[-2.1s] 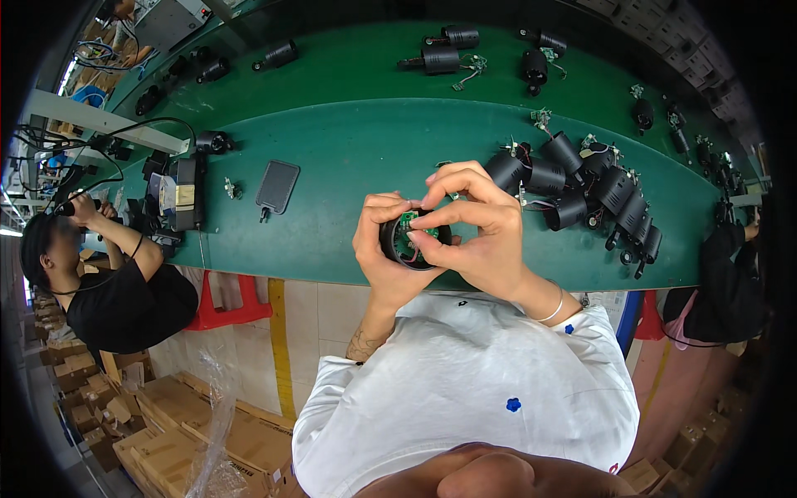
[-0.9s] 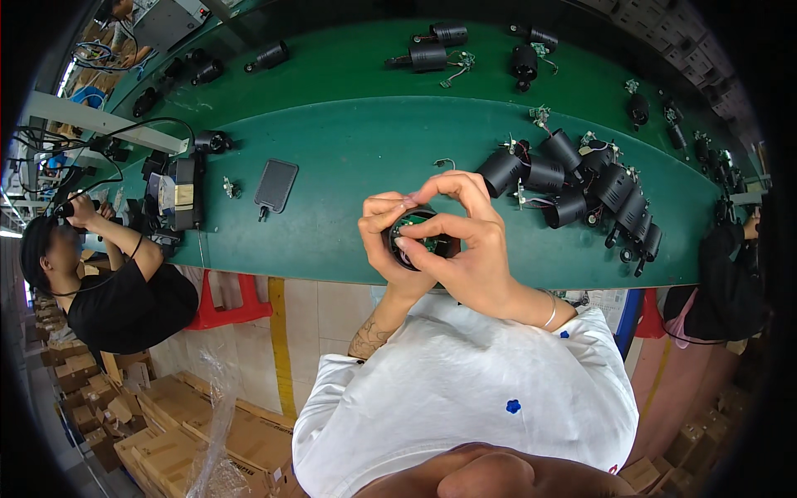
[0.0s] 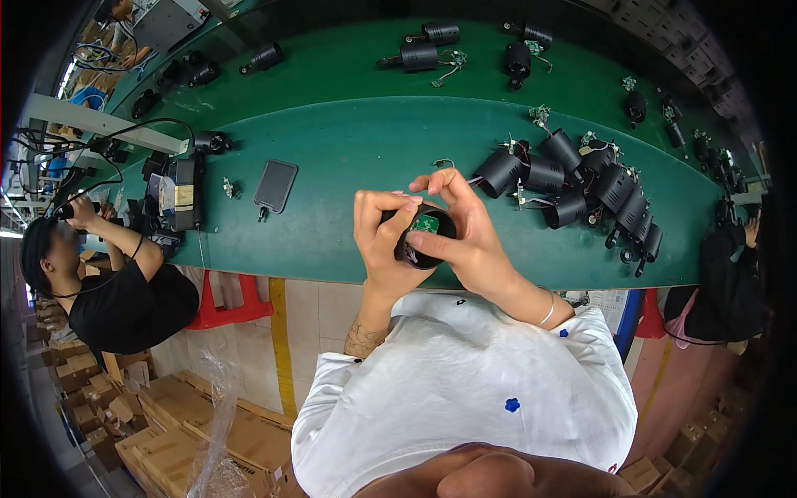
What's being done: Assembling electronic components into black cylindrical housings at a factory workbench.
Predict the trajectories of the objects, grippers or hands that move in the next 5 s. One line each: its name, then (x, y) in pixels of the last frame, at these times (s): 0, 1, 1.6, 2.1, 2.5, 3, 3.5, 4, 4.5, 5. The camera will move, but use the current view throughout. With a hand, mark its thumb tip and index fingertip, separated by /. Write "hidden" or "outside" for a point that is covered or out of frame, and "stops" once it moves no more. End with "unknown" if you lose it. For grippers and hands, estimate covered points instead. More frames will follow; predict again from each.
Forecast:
black cylindrical housing with wired circuit board: (425, 238) (484, 160) (574, 90) (558, 37) stops
black cylindrical housing with wired circuit board: (517, 61) (517, 61) (517, 61) (517, 61) (491, 53) (462, 43) (458, 44) (437, 47) (497, 108) (541, 140)
black cylindrical housing with wired circuit board: (418, 57) (418, 57) (418, 57) (418, 57) (418, 57) (418, 57) (418, 57) (418, 57) (386, 59) (412, 84)
left hand: (437, 223)/(417, 204) (399, 234)/(435, 178) (295, 414)/(292, 418) (224, 355)/(261, 313) (337, 292)/(368, 295) (431, 449)/(439, 445) outside (292, 239)/(267, 284) (380, 77)/(377, 49) (409, 100)/(382, 78)
right hand: (410, 245)/(432, 195) (445, 186)/(491, 163) (577, 82)/(571, 87) (521, 66)/(525, 59) (464, 77)/(467, 79) (434, 69)/(444, 70) (421, 74)/(442, 76) (424, 77)/(426, 76) (484, 141)/(482, 142) (534, 210)/(535, 193)

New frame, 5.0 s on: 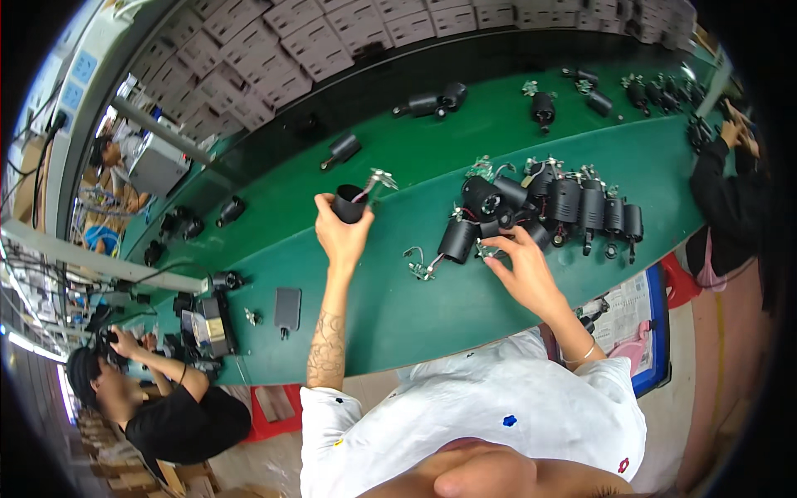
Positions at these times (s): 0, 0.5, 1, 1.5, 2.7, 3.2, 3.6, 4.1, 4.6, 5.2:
black cylindrical housing with wired circuit board: (349, 204) (383, 273) (374, 282) (402, 293) (410, 309) (418, 306) (421, 312) (421, 336) (410, 319) (417, 325)
left hand: (361, 211)/(333, 201) (420, 273)/(371, 249) (419, 283)/(367, 261) (440, 308)/(405, 266) (442, 311)/(419, 282) (441, 308)/(424, 282) (447, 315)/(425, 286) (456, 353)/(424, 308) (441, 334)/(390, 292) (452, 318)/(415, 285)
right hand: (493, 260)/(489, 245) (471, 241)/(465, 219) (454, 279)/(448, 265) (445, 248)/(442, 242) (421, 269)/(413, 259) (426, 268)/(419, 261) (440, 272)/(437, 271) (413, 280)/(426, 297) (426, 270)/(415, 257) (430, 308)/(420, 310)

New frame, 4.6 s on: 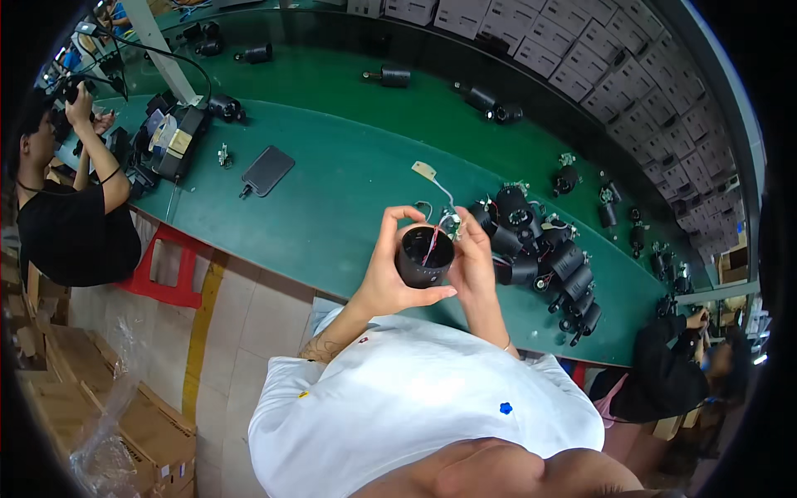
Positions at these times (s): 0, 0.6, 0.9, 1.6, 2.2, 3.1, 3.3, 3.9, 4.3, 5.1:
left hand: (445, 287)/(425, 220) (449, 281)/(448, 230) (450, 276)/(443, 213) (447, 268)/(433, 205) (430, 283)/(433, 208) (438, 273)/(420, 185) (442, 276)/(429, 184) (445, 270)/(433, 179) (441, 256)/(416, 176) (448, 261)/(443, 210)
right hand: (454, 226)/(451, 209) (450, 258)/(450, 252) (451, 262)/(445, 257) (437, 275)/(424, 269) (429, 275)/(422, 269) (414, 270)/(416, 235) (416, 269)/(418, 234) (422, 265)/(423, 226) (434, 260)/(450, 225) (446, 251)/(455, 248)

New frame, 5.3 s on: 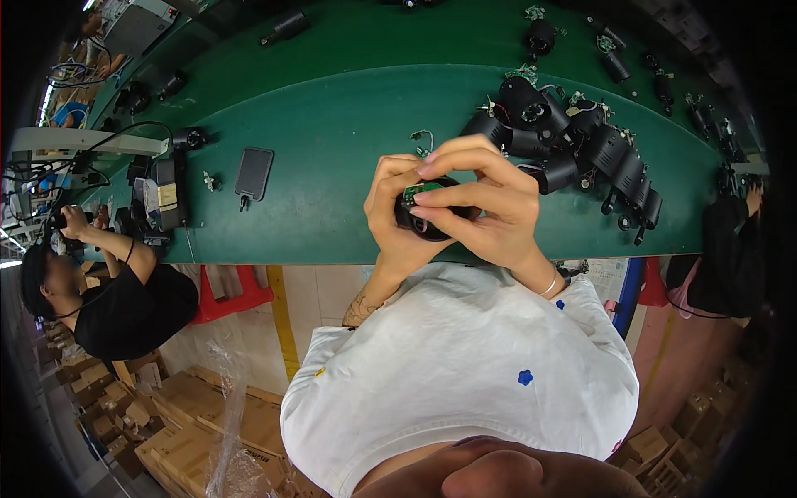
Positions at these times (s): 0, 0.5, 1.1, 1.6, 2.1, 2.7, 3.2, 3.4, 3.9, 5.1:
black cylindrical housing with wired circuit board: (431, 208) (433, 205) (441, 202) (433, 198) (431, 195) (419, 192) (413, 136) (429, 70) outside outside
left hand: (458, 202)/(424, 167) (451, 194)/(424, 173) (446, 185)/(425, 170) (447, 184)/(421, 170) (445, 187)/(426, 167) (446, 186)/(407, 160) (436, 168)/(395, 124) (401, 171)/(339, 130) unknown
right hand: (427, 209)/(430, 203) (429, 210)/(432, 201) (431, 213)/(434, 205) (427, 209)/(433, 196) (423, 211)/(446, 163) (421, 213)/(435, 156) (433, 122)/(418, 119) (448, 58)/(424, 73) unknown

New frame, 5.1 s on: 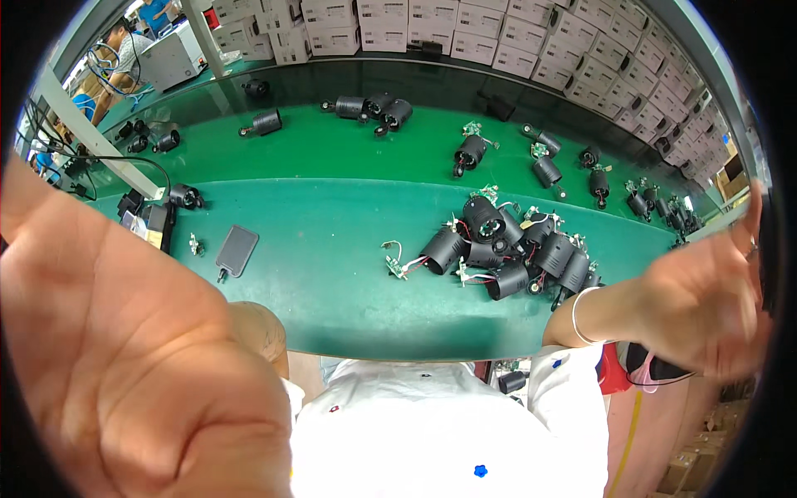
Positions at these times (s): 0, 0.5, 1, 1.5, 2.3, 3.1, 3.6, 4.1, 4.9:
black cylindrical housing with wired circuit board: (471, 152) (471, 152) (462, 149) (399, 255) (406, 323) (404, 327) (404, 314) (380, 320) (347, 337)

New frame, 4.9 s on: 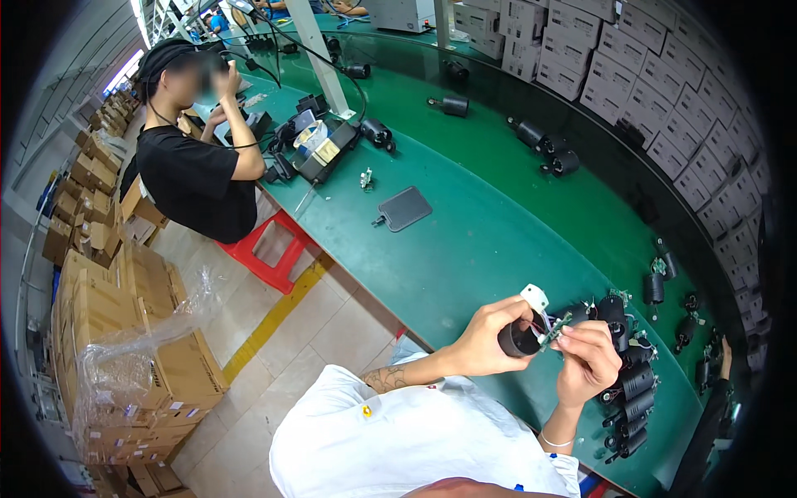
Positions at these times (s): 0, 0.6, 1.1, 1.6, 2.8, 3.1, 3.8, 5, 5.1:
left hand: (527, 355)/(526, 329) (526, 352)/(549, 301) (529, 353)/(551, 291) (520, 360)/(554, 298) (510, 367)/(542, 276) (507, 364)/(547, 281) (513, 341)/(531, 271) (530, 340)/(536, 312) (529, 336)/(535, 311)
right hand: (556, 340)/(560, 340) (538, 344)/(535, 340) (527, 356)/(515, 355) (522, 357)/(517, 350) (506, 349)/(520, 320) (502, 353)/(516, 320) (521, 327)/(528, 317) (511, 338)/(520, 332) (512, 337)/(521, 334)

